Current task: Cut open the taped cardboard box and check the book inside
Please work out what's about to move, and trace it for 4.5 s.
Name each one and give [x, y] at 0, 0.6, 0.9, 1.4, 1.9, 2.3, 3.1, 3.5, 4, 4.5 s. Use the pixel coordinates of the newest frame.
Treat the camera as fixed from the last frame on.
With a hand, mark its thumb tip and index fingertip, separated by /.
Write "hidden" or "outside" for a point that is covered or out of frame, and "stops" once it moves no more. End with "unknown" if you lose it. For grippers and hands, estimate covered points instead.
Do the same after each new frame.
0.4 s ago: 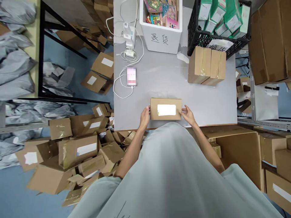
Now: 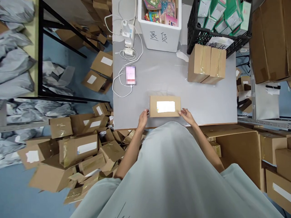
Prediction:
small taped cardboard box with white label: [165, 107] [166, 102] [168, 104] [168, 103] [168, 104] [168, 103] [168, 104] [168, 103] stops
left hand: [146, 109]/[150, 110] [145, 107]/[150, 108] [145, 104]/[151, 104] [157, 106]/[153, 104] [150, 107]/[150, 107] [150, 111]/[150, 110] [152, 112]/[152, 112] [152, 112]/[152, 112] [151, 105]/[151, 106] [151, 104]/[151, 104]
right hand: [178, 112]/[181, 108] [179, 111]/[182, 104] [181, 108]/[184, 100] [180, 107]/[183, 101] [183, 108]/[183, 105] [185, 108]/[184, 107] [185, 110]/[184, 109] [182, 112]/[180, 109] [183, 105]/[183, 104] [183, 104]/[182, 103]

